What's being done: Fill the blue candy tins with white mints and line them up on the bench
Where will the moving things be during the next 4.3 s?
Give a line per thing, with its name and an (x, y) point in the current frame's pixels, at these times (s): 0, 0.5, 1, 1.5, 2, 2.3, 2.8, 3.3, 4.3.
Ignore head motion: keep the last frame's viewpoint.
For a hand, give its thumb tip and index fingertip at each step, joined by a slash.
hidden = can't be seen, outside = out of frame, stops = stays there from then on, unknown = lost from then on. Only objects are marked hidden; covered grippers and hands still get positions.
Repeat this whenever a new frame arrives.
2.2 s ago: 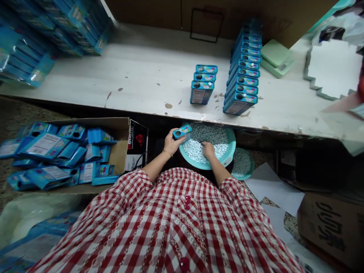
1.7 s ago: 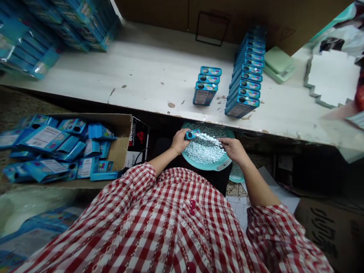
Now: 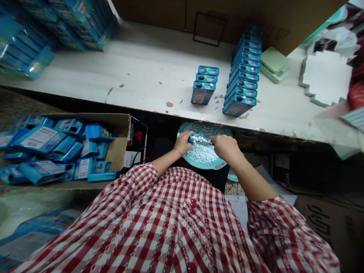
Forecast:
narrow metal scoop: (205, 140) (210, 148) (204, 141) (203, 139) (220, 146) (212, 148) (211, 148) (206, 147) (214, 149)
blue candy tin: (195, 138) (189, 135) (184, 131) (194, 137) (198, 127) (199, 103) stops
blue candy tin: (102, 177) (102, 177) (102, 177) (102, 177) (102, 177) hidden hidden hidden (169, 144)
left hand: (192, 141)/(195, 135) (188, 138)/(187, 132) (184, 136)/(182, 129) (190, 141)/(193, 134) (197, 132)/(195, 121) (200, 110)/(196, 99) (123, 135)/(121, 135) unknown
right hand: (216, 142)/(209, 142) (218, 149)/(212, 147) (213, 146)/(207, 144) (215, 141)/(209, 141) (231, 152)/(225, 147) (224, 154)/(218, 150) (218, 153)/(216, 150) (213, 152)/(211, 149) (221, 152)/(217, 150)

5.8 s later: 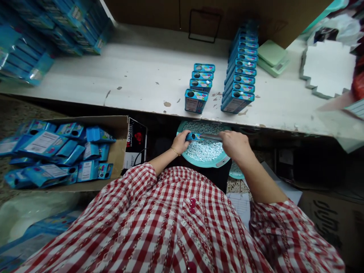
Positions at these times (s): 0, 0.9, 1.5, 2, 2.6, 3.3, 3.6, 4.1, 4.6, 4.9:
narrow metal scoop: (210, 136) (210, 137) (211, 135) (202, 143) (210, 136) (216, 137) (201, 143) (208, 137) (205, 138) (217, 142)
blue candy tin: (193, 136) (188, 131) (191, 134) (182, 131) (186, 137) (189, 136) (181, 133) (187, 135) (189, 138) (187, 136)
left hand: (189, 142)/(191, 135) (185, 137)/(185, 129) (186, 139)/(188, 131) (185, 138)/(182, 130) (189, 139)/(191, 131) (187, 140)/(187, 132) (183, 138)/(178, 130) (185, 139)/(185, 131) (188, 141)/(190, 134) (186, 140)/(185, 132)
right hand: (225, 139)/(220, 141) (220, 140)/(213, 139) (225, 139)/(219, 138) (203, 145)/(196, 144) (220, 139)/(212, 137) (228, 143)/(221, 139) (204, 146)/(201, 145) (217, 142)/(212, 140) (219, 141)/(213, 140) (229, 146)/(223, 142)

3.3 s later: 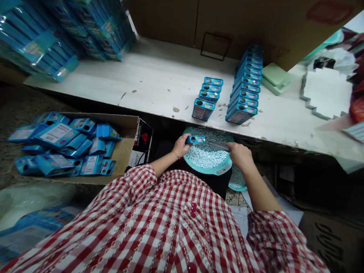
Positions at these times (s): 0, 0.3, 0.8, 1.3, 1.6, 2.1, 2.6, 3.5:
narrow metal scoop: (219, 145) (203, 149) (211, 144) (209, 144) (219, 149) (211, 153) (214, 156) (214, 156)
blue candy tin: (203, 109) (203, 109) (203, 109) (203, 109) (203, 109) (203, 109) (204, 102) (230, 61)
blue candy tin: (195, 140) (188, 137) (193, 139) (195, 142) (194, 141) (202, 115) (202, 114) (227, 72)
blue candy tin: (209, 96) (209, 96) (209, 96) (209, 96) (209, 96) (209, 96) (207, 95) (231, 56)
blue candy tin: (211, 89) (211, 89) (211, 89) (211, 89) (211, 89) (211, 89) (210, 87) (233, 51)
blue candy tin: (213, 82) (213, 82) (213, 82) (213, 82) (213, 82) (213, 82) (212, 81) (234, 46)
left hand: (190, 145)/(191, 137) (186, 143)/(183, 135) (189, 144)/(189, 136) (191, 146)/(194, 140) (190, 145)/(190, 137) (200, 119)/(196, 108) (203, 119)/(196, 98) (225, 79)/(220, 59)
right hand: (230, 151)/(223, 147) (206, 152)/(203, 152) (220, 149)/(215, 147) (222, 148)/(216, 147) (231, 154)/(225, 150) (221, 158)/(215, 154) (198, 100)/(205, 82) (224, 53)/(228, 47)

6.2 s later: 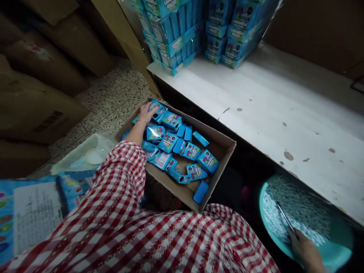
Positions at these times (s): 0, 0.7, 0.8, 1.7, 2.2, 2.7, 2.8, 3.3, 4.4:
narrow metal scoop: (287, 219) (284, 217) (284, 215) (286, 219) (297, 222) (303, 227) (288, 215) (310, 223) (297, 226)
blue candy tin: hidden hidden hidden (248, 198) (256, 205) (276, 196) (275, 197) (286, 201) (291, 200)
left hand: (159, 110)/(155, 106) (200, 163)/(196, 156) (200, 172)/(196, 160) (250, 197)/(250, 182) (250, 211)/(258, 198) (284, 195)/(272, 184) (285, 195)/(271, 186) (289, 207)/(284, 192) (290, 207)/(289, 195)
right hand: (290, 230)/(289, 231) (285, 225)/(284, 224) (286, 226)/(285, 222) (291, 230)/(284, 219) (294, 229)/(288, 219) (309, 237)/(298, 225) (291, 221)/(281, 212) (311, 234)/(299, 224) (302, 234)/(290, 224)

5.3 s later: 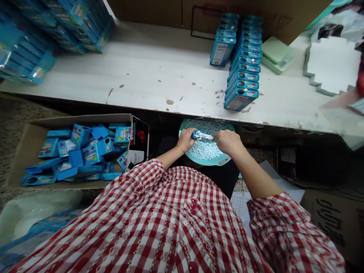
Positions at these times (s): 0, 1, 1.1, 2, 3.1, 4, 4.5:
narrow metal scoop: (206, 136) (207, 138) (210, 136) hidden (212, 139) (217, 145) (214, 143)
blue candy tin: (198, 135) (187, 128) (192, 131) (187, 130) (194, 134) (210, 82) (208, 83)
left hand: (196, 139)/(198, 132) (188, 132)/(185, 125) (191, 134)/(190, 127) (187, 135)/(185, 128) (192, 138)/(194, 131) (202, 91)/(200, 78) unknown

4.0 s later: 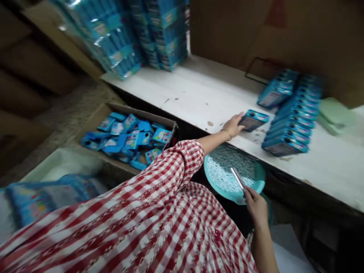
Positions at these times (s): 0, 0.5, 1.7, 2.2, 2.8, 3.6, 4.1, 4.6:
narrow metal scoop: (239, 180) (236, 176) (229, 168) (238, 169) (224, 172) (231, 166) (237, 180) (228, 169)
blue candy tin: (162, 136) hidden (214, 152) (228, 164) (216, 154) (223, 162) (218, 159) (214, 153)
right hand: (244, 190)/(241, 188) (239, 184)/(238, 183) (235, 177)/(229, 176) (251, 177)/(244, 176) (231, 177)/(227, 174) (245, 175)/(239, 173) (243, 184)/(236, 181) (232, 175)/(227, 174)

